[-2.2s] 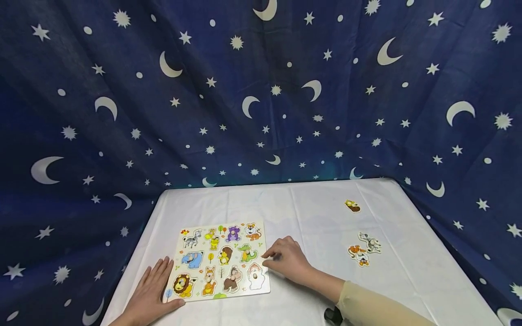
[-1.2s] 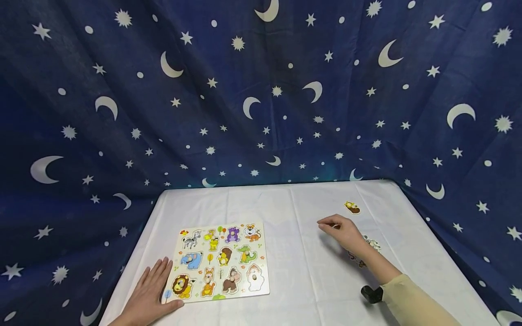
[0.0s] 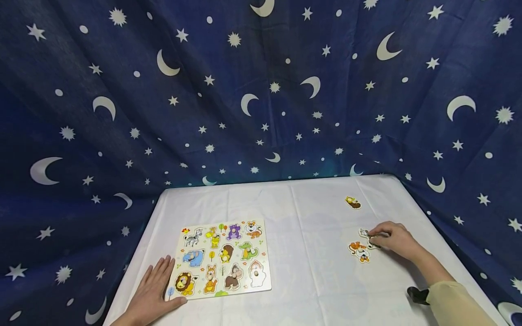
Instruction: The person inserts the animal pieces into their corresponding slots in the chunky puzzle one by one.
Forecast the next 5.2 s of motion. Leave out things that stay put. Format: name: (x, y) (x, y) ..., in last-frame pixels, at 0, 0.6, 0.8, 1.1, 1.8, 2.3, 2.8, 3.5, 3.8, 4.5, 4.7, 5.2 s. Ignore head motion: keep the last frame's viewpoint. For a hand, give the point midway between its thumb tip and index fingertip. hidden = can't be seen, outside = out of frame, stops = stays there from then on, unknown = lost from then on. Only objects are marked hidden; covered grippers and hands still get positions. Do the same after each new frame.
zebra puzzle piece: (367, 239) (368, 240) (368, 239) (368, 239) (368, 239) (367, 233) (366, 235) (367, 235) (367, 234) (349, 219) (331, 217) (289, 215)
right hand: (372, 239) (374, 240) (375, 241) (375, 241) (375, 241) (374, 238) (373, 237) (373, 237) (373, 236) (354, 219) (336, 218) (294, 217)

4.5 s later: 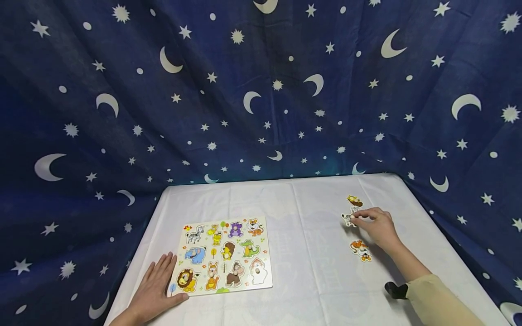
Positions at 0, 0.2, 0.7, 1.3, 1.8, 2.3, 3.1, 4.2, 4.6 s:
zebra puzzle piece: (351, 218) (333, 215) (292, 213) (257, 215) (231, 223) (214, 230) (197, 235) (193, 236) (191, 236)
right hand: (356, 218) (338, 216) (296, 215) (260, 217) (233, 224) (216, 229) (202, 236) (196, 234) (195, 234)

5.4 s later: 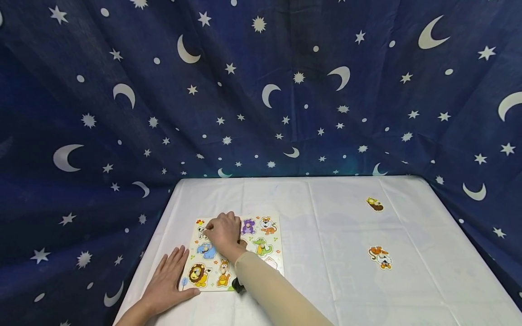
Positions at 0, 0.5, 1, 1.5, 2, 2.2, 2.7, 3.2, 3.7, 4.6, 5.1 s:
right hand: (206, 231) (206, 232) (206, 227) (210, 220) (227, 214) (238, 211) (270, 207) (293, 210) (324, 226) (381, 258) (384, 259)

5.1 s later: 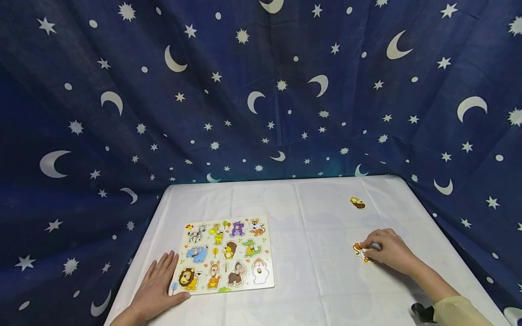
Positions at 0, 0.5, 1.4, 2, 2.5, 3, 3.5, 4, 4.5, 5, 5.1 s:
orange tiger puzzle piece: (362, 252) (362, 252) (352, 241) (352, 242) (352, 242) (352, 242) (343, 236) (326, 227) (314, 224) (299, 222) (293, 222)
right hand: (365, 253) (365, 252) (358, 244) (358, 243) (357, 246) (357, 246) (348, 238) (331, 230) (317, 225) (302, 224) (296, 224)

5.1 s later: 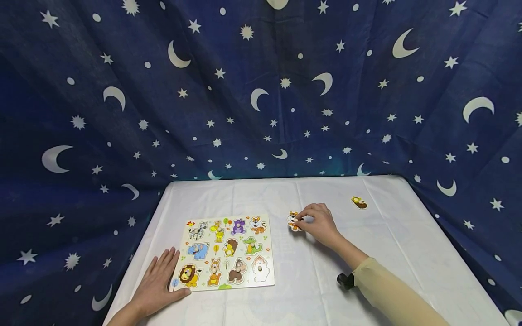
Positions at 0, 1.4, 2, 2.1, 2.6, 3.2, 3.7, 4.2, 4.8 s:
orange tiger puzzle piece: (295, 221) (261, 222) (257, 225) stops
right hand: (298, 223) (263, 224) (259, 227) stops

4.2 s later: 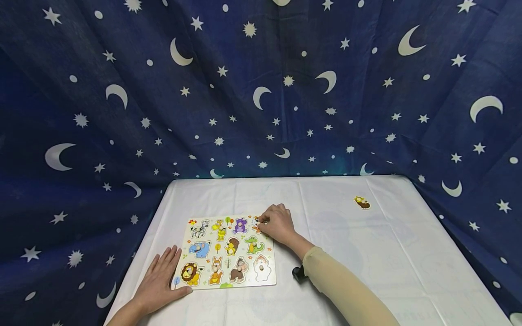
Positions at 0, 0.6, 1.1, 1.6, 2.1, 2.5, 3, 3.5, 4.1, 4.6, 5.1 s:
right hand: (261, 226) (261, 226) (261, 227) (261, 227) (261, 228) (264, 225) (297, 209) (335, 201) (360, 201) (366, 203) (369, 204)

